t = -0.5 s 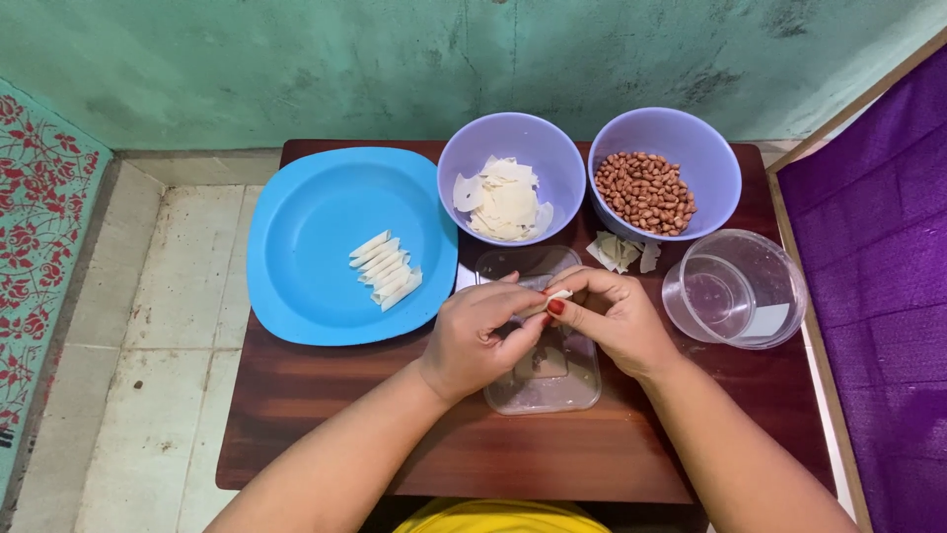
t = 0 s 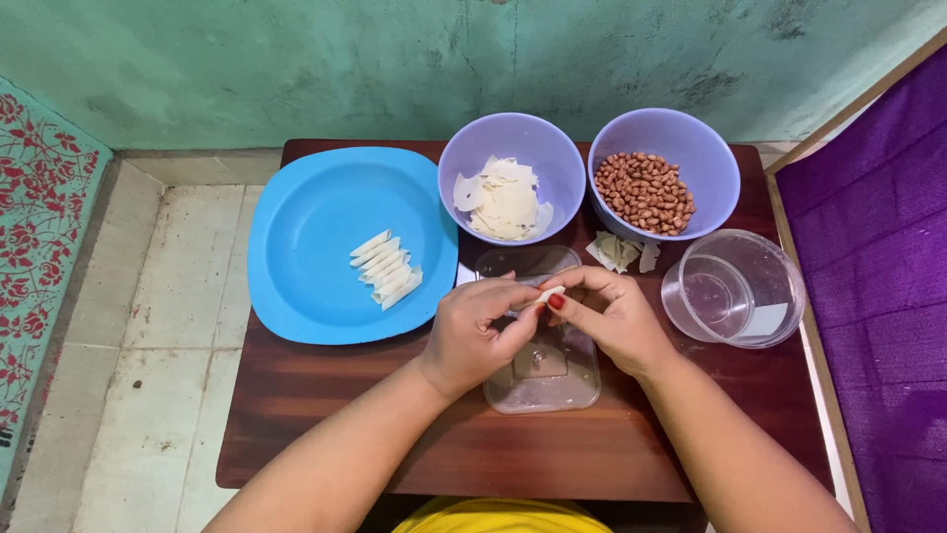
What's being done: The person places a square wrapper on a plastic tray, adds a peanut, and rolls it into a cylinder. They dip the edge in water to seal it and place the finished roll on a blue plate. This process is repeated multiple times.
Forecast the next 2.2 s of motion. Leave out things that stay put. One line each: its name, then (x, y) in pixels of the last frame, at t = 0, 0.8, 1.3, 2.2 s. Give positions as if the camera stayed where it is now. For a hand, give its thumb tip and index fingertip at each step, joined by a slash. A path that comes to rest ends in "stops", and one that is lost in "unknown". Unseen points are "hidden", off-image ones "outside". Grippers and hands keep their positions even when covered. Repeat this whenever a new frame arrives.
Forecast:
left hand: (540, 304)/(540, 294) (538, 312)/(539, 265) (539, 313)/(542, 267) (543, 306)/(548, 271)
right hand: (554, 298)/(544, 286) (549, 314)/(548, 265) (551, 314)/(551, 274) (549, 317)/(549, 277)

